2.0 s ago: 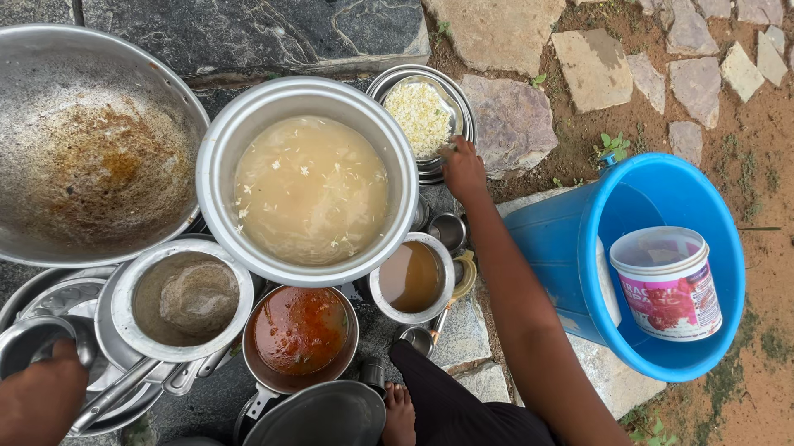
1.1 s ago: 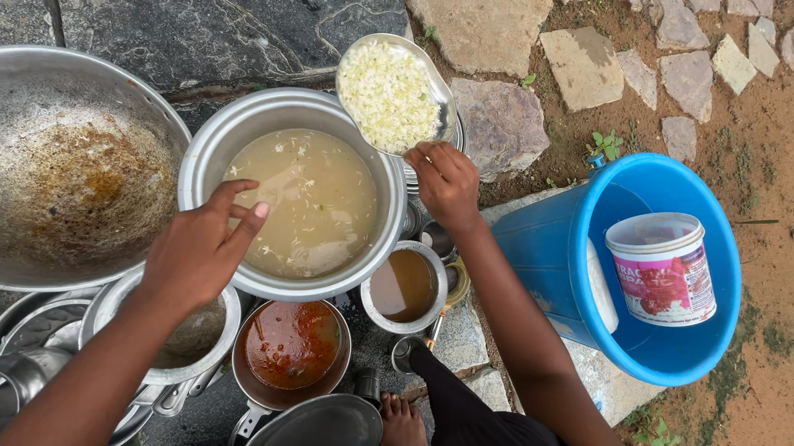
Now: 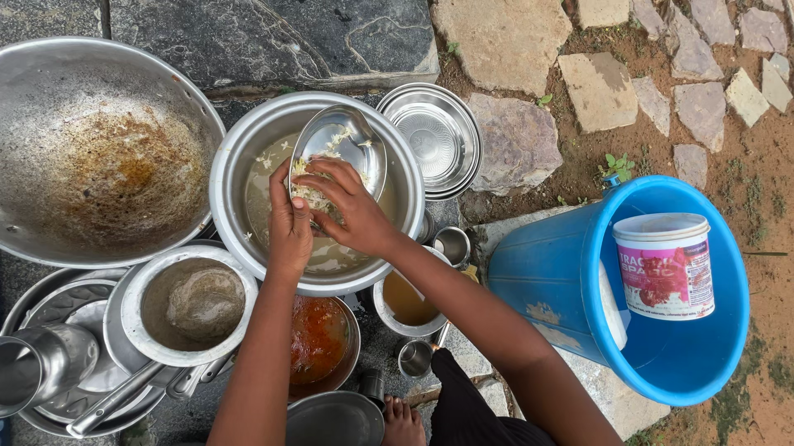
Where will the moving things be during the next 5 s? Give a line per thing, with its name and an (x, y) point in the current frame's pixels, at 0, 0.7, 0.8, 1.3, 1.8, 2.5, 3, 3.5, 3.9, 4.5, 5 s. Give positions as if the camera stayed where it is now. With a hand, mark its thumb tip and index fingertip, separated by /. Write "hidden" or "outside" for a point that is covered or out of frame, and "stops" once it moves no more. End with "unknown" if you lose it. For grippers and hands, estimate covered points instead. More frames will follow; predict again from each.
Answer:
apple-shaped steel plate: (337, 161) (324, 152) (326, 156) (312, 155) (324, 156) (303, 144) (294, 147) (211, 205) (119, 422) (126, 423) (144, 392)
steel saucepan with handle stub: (315, 344) (315, 344) (315, 344) (315, 344) (315, 344) (315, 344) (315, 344) (315, 344) (315, 344) (315, 344) (301, 359)
left hand: (299, 193)/(292, 161) (294, 189)/(283, 163) (299, 191)/(287, 164) (286, 207)/(273, 171) (294, 198)/(276, 169) (278, 205)/(255, 166) (262, 204)/(237, 170) (155, 208)/(178, 172) (117, 403)/(136, 379) (117, 371)/(149, 342) (121, 338)/(136, 318)
right hand: (313, 216)/(299, 181) (346, 171)/(324, 139) (354, 157)/(326, 123) (347, 200)/(348, 199) (357, 172)/(345, 133) (350, 211)/(320, 201) (341, 221)/(335, 213) (350, 230)/(336, 216) (355, 222)/(353, 207) (351, 360)/(327, 355) (346, 369)/(339, 365)

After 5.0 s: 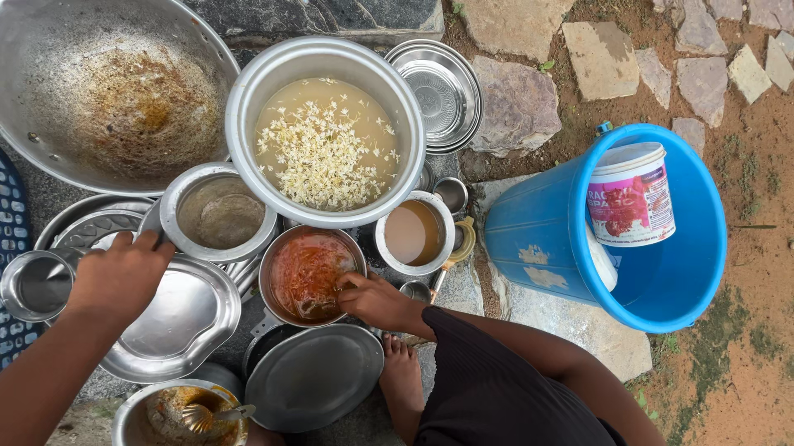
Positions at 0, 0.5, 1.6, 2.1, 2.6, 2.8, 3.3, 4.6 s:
apple-shaped steel plate: (167, 317) (180, 318) (204, 321) stops
steel saucepan with handle stub: (313, 275) (329, 300) (320, 114) (330, 70) (342, 101) (327, 119) (312, 132) (332, 113)
small rimmed aluminium pot: (414, 233) (414, 233) (414, 233) (414, 233) (415, 231) (402, 237) (439, 231) (450, 108)
left hand: (146, 269)/(159, 252) (149, 268)/(158, 257) (278, 147)/(293, 94) (338, 129)/(333, 143) (304, 124)/(315, 125) (260, 135)/(263, 116) (258, 150)/(249, 125) (319, 152)/(332, 135)
right hand: (352, 313)/(346, 309) (385, 339)/(374, 332) (329, 222)/(314, 199) (443, 204)/(434, 198) (439, 232)/(447, 207) (428, 234)/(435, 221) (469, 228)/(460, 216) (479, 125)/(474, 119)

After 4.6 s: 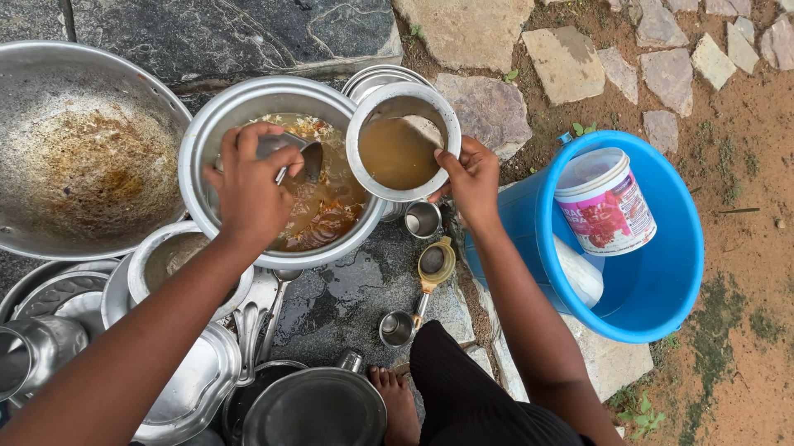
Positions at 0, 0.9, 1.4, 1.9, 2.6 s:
steel saucepan with handle stub: (273, 167) (206, 142) (191, 149) (212, 179) (300, 357)
small rimmed aluminium pot: (402, 142) (346, 117) (378, 126) (381, 155) (384, 281)
left hand: (279, 194)/(290, 178) (268, 177)/(265, 188) (257, 197)/(250, 202) (255, 254)/(258, 243) (258, 344)/(256, 327)
right hand: (437, 151)/(433, 145) (394, 169)/(397, 169) (411, 149)/(410, 142) (415, 197)/(417, 192) (415, 263)/(410, 262)

